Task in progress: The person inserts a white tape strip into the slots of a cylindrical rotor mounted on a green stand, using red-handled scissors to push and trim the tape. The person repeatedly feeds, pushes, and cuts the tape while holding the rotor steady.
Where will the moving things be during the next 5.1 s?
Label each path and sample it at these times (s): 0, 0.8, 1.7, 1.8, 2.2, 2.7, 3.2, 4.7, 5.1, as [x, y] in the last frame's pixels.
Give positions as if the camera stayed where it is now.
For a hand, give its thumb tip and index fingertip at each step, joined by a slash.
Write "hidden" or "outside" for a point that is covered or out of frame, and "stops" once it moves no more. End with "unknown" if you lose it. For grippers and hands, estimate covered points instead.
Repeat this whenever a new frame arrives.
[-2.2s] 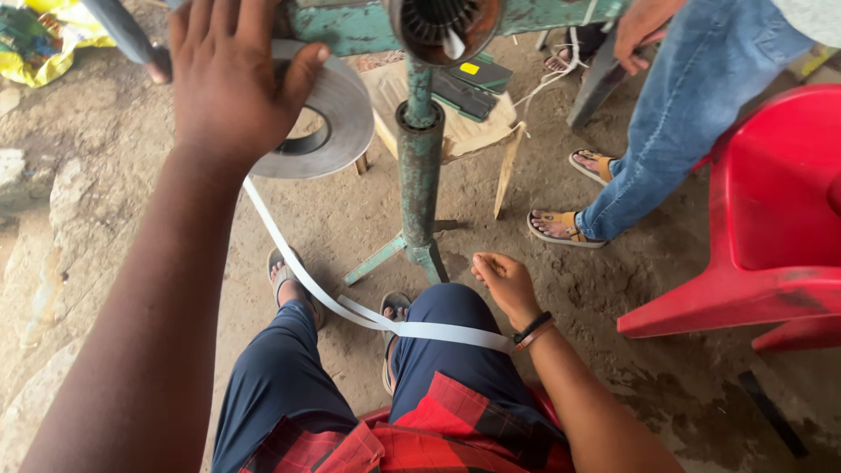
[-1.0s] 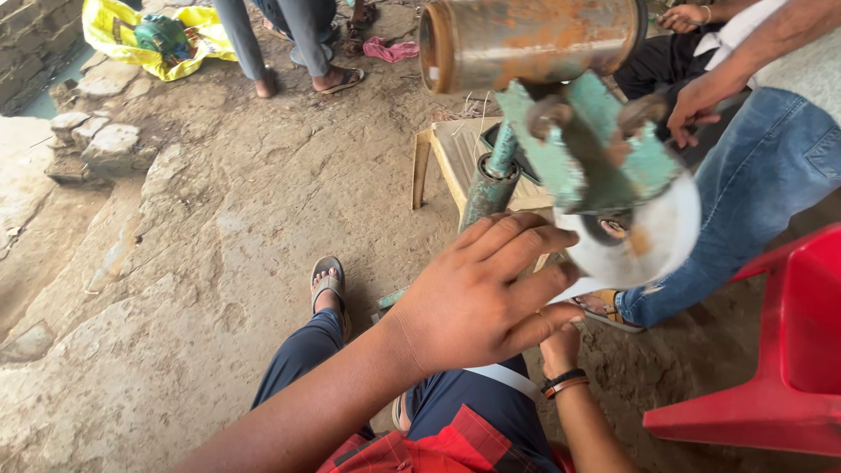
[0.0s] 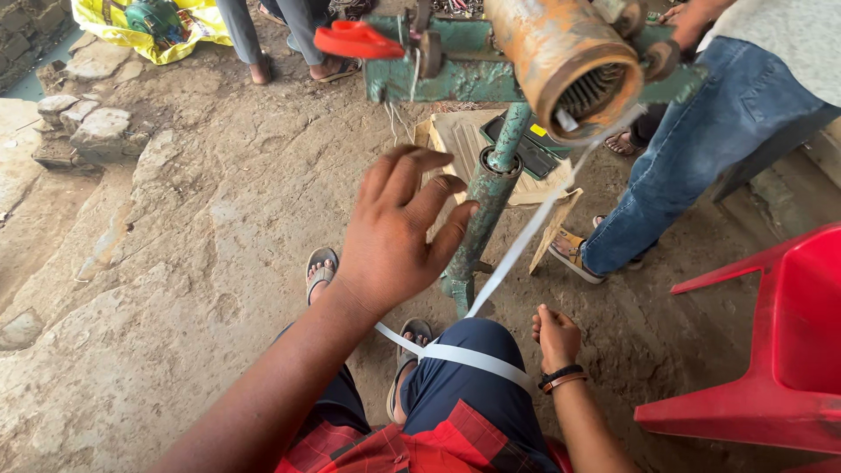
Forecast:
red-handled scissors: [381, 42] [472, 140] [460, 318] [496, 315] [526, 295] [544, 306] [547, 309] [541, 312] [538, 313]
rusty cylindrical slotted rotor: [562, 55] [566, 38] [566, 38] [566, 38] [566, 38] [564, 39] [560, 43] [547, 57] [535, 59]
green swivel stand: [506, 76] [492, 127] [492, 127] [492, 127] [492, 127] [488, 120] [478, 103] [528, 70] [529, 74]
left hand: [468, 209]/[455, 188] [438, 184]/[460, 142] [375, 330]/[386, 308] [438, 330]/[440, 304] [471, 298]/[471, 245] [470, 235]/[510, 184] [410, 196]/[435, 153] [518, 153]/[566, 47] [494, 149]/[529, 42]
right hand: [539, 293]/[533, 301] [537, 293]/[530, 301] [536, 320]/[513, 258] [552, 356]/[503, 284] [559, 287]/[523, 273] [568, 287]/[535, 288] [572, 291]/[539, 292] [566, 293]/[534, 293] [563, 292]/[532, 293]

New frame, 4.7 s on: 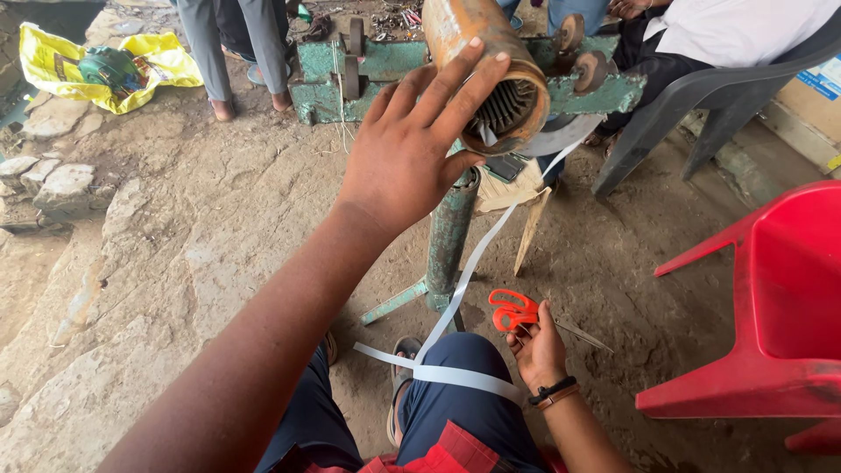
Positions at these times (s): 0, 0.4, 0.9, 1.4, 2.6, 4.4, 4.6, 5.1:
rusty cylindrical slotted rotor: [486, 72] [475, 76] [497, 84] [511, 85] [506, 88] hidden [473, 92] [475, 92]
left hand: [476, 166]/[501, 63] [452, 166]/[465, 61] [476, 166]/[492, 60] [498, 169]/[520, 64] [493, 170]/[468, 42] unknown

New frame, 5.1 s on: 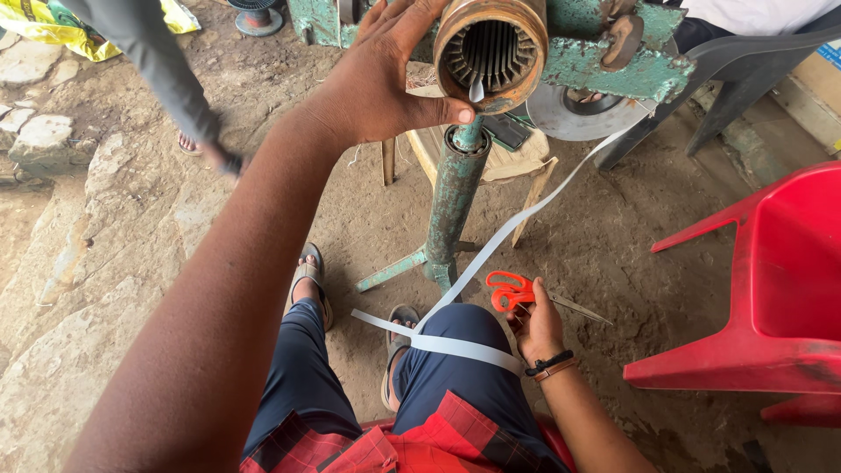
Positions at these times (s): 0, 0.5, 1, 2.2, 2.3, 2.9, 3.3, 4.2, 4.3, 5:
rusty cylindrical slotted rotor: [490, 47] [490, 47] [481, 43] [485, 21] stops
green swivel stand: [493, 55] [493, 55] [493, 55] [507, 53] [510, 54] [538, 60] stops
short folded white tape strip: [477, 88] [477, 88] [477, 88] [477, 88] [477, 88] [432, 73] hidden hidden hidden [424, 68]
left hand: [473, 125]/outside [477, 119]/outside [465, 114]/outside [447, 185]/[436, 157] [444, 182]/[432, 157] [424, 91]/[414, 71] [427, 83]/[415, 80] [421, 83]/[411, 72] [422, 81]/[412, 72] [418, 87]/[412, 77]

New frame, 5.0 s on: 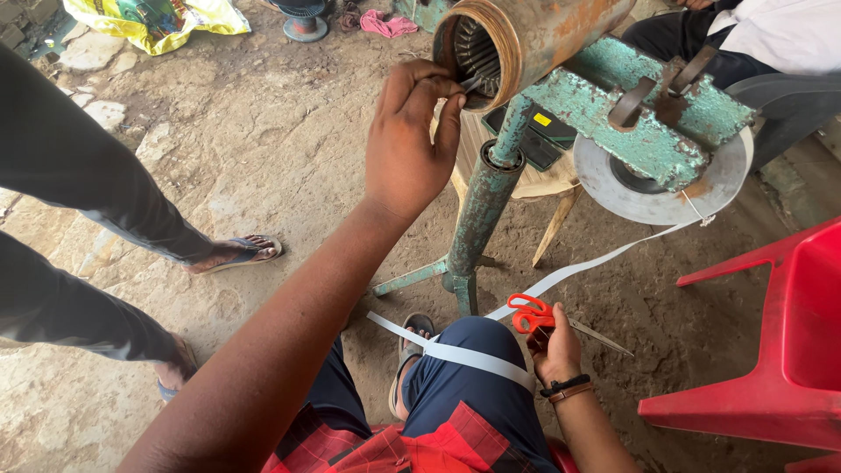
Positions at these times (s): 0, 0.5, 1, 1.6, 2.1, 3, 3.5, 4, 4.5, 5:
red-handled scissors: [545, 318] [550, 318] [551, 318] [555, 318] [554, 319] [565, 329] [558, 326] [556, 327] [558, 329] [557, 336]
rusty cylindrical slotted rotor: [530, 37] [537, 30] [541, 28] [551, 27] [549, 25] [545, 16] [540, 18] [557, 27] [542, 53] [557, 56]
green swivel stand: [578, 89] [582, 94] [586, 92] [591, 90] [592, 88] [541, 130] [501, 118] [491, 81] [537, 74] [539, 67]
short folded white tape strip: [470, 84] [471, 82] [475, 80] [487, 84] [487, 85] hidden hidden [569, 97] stops
left hand: [457, 102]/[453, 91] [462, 143]/[459, 87] [469, 161]/[467, 90] [476, 170]/[482, 98] [468, 172]/[480, 100] [490, 192]/[459, 129] [568, 277]/[562, 216] [458, 171]/[422, 132] [526, 145]/outside [551, 137]/outside
right hand: [562, 293]/[542, 302] [564, 293]/[546, 302] [567, 294]/[548, 303] [570, 293]/[550, 303] [571, 293]/[551, 303] [591, 304]/[564, 311] [585, 302]/[560, 313] [581, 302]/[556, 314] [584, 299]/[559, 308] [570, 300]/[551, 300]

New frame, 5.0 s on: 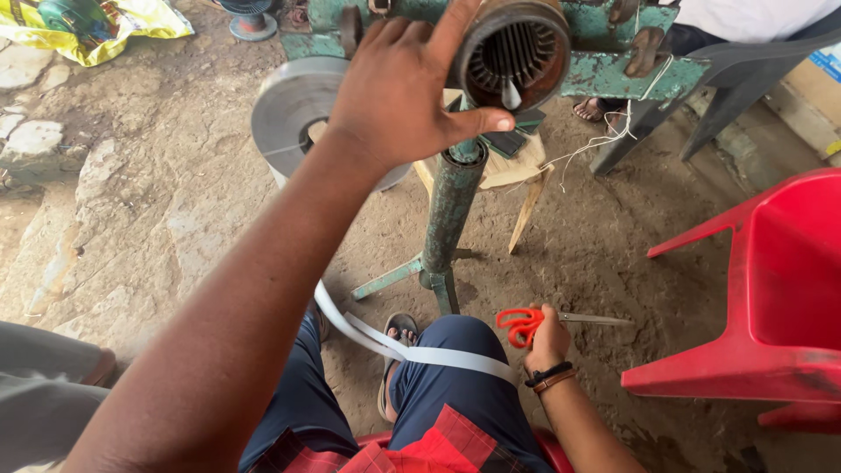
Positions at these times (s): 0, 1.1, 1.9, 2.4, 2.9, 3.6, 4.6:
red-handled scissors: [539, 323] [531, 328] [521, 300] [541, 289] [583, 276] outside [656, 26]
rusty cylindrical slotted rotor: [510, 46] [505, 28] [503, 29] [504, 27] [505, 24] [509, 20] [536, 38]
left hand: [512, 130]/outside [514, 111]/outside [519, 112]/outside [518, 111]/outside [523, 112]/outside [531, 115]/outside [542, 126]/outside
right hand: [549, 287]/[530, 289] [538, 288]/[527, 287] [502, 280]/[499, 268] [525, 269]/[522, 257] [566, 272]/[582, 247] [740, 11]/outside [566, 114]/[587, 92]

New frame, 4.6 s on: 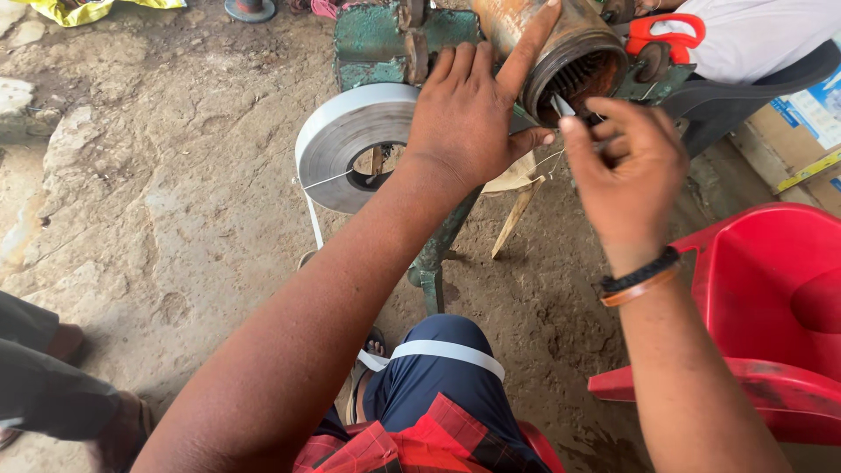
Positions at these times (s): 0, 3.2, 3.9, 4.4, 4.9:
rusty cylindrical slotted rotor: [555, 53] hidden hidden [537, 67] [533, 57]
right hand: [571, 125]/[592, 108] [478, 263]/[478, 263] stops

